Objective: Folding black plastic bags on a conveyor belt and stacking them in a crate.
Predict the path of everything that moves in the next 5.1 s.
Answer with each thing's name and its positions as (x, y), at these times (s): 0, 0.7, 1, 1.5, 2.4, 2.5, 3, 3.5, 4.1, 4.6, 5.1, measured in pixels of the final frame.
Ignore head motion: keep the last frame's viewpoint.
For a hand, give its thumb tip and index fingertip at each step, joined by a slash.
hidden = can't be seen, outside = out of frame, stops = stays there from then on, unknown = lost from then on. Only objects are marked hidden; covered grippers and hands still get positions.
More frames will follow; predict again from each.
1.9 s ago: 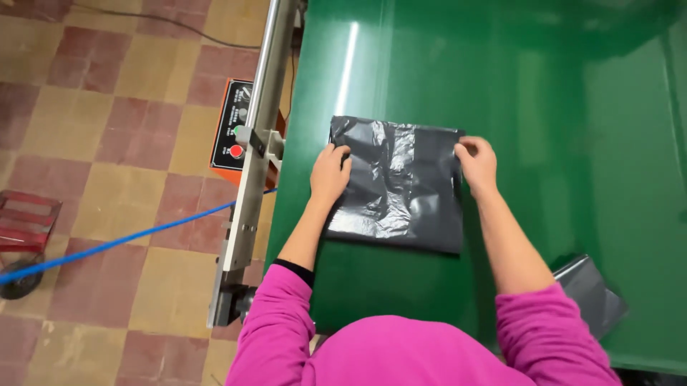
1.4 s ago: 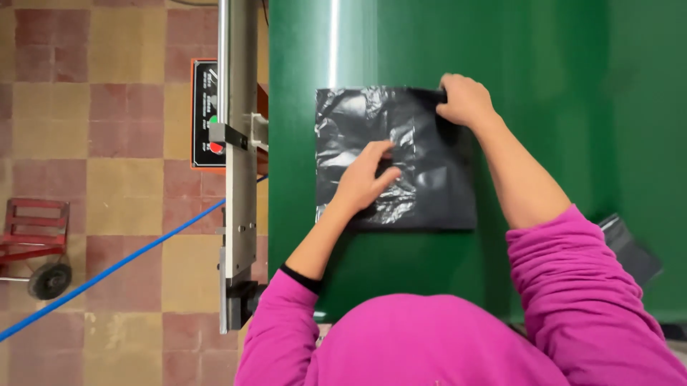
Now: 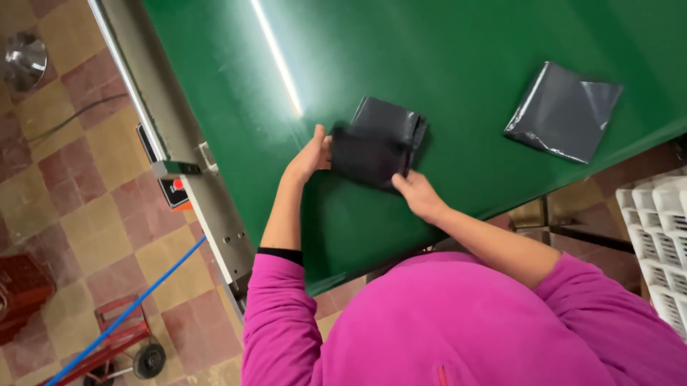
black plastic bag: (376, 145) (573, 103) (571, 109) outside outside outside hidden hidden hidden hidden hidden
black plastic bag: (564, 112) (572, 104) (558, 108) (681, 133) hidden hidden hidden hidden hidden hidden hidden
black plastic bag: hidden hidden hidden hidden hidden outside outside (624, 62) (605, 59) (583, 34) (593, 37)
left hand: (330, 127)/(352, 152) (541, 92)/(524, 85) (556, 95)/(534, 87) outside (660, 264)/(646, 250) (653, 257)/(637, 241) (565, 211)/(578, 167) (604, 186)/(609, 179) (518, 41)/(506, 52) (481, 22)/(462, 29) (540, 55)/(534, 45)
right hand: (391, 188)/(378, 179) (608, 96)/(649, 76) (606, 99)/(648, 78) outside outside outside (592, 182)/(586, 169) (625, 187)/(629, 165) (659, 62)/(667, 39) outside outside

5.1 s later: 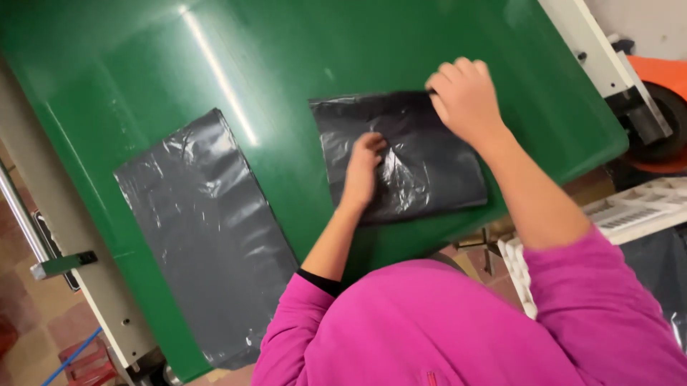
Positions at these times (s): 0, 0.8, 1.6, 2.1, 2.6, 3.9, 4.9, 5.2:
black plastic bag: (399, 155) (403, 203) (438, 188) (431, 186) stops
black plastic bag: (204, 236) (204, 236) (204, 236) (204, 236) (204, 236) (206, 232) (212, 274) (206, 281)
left hand: (379, 154)/(381, 138) (360, 234)/(358, 227) (414, 168)/(395, 171) (363, 242)/(347, 232) (224, 368)/(229, 359) (145, 243)/(136, 239) (135, 307)/(157, 282) (183, 342)/(162, 336)
right hand: (432, 101)/(433, 92) (423, 237)/(410, 216) (463, 206)/(464, 197) (390, 203)/(388, 166) (350, 313)/(350, 305) (217, 176)/(217, 164) (252, 279)/(239, 280) (254, 286)/(241, 287)

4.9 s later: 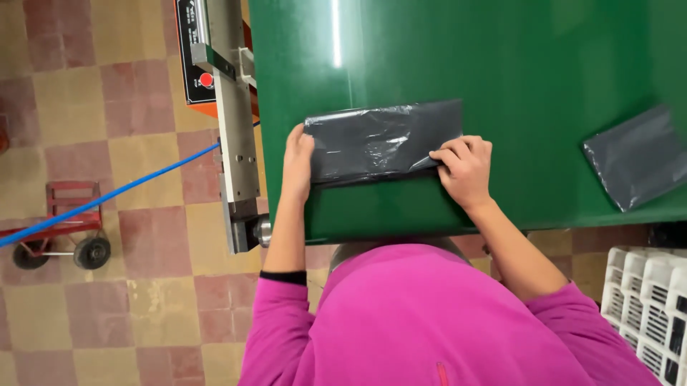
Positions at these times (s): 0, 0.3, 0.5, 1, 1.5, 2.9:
black plastic bag: (638, 158) (638, 158) (638, 158) (638, 158) (638, 158) outside
black plastic bag: (383, 142) (383, 144) (395, 145) (436, 142) (438, 146) outside
left hand: (301, 135)/(314, 125) (333, 194)/(327, 175) (341, 191)/(339, 190) (404, 110)/(402, 125) (434, 127)/(424, 115) outside
right hand: (441, 161)/(434, 155) (440, 169)/(433, 163) (402, 195)/(392, 174) (448, 174)/(442, 166) (449, 167)/(449, 168) outside

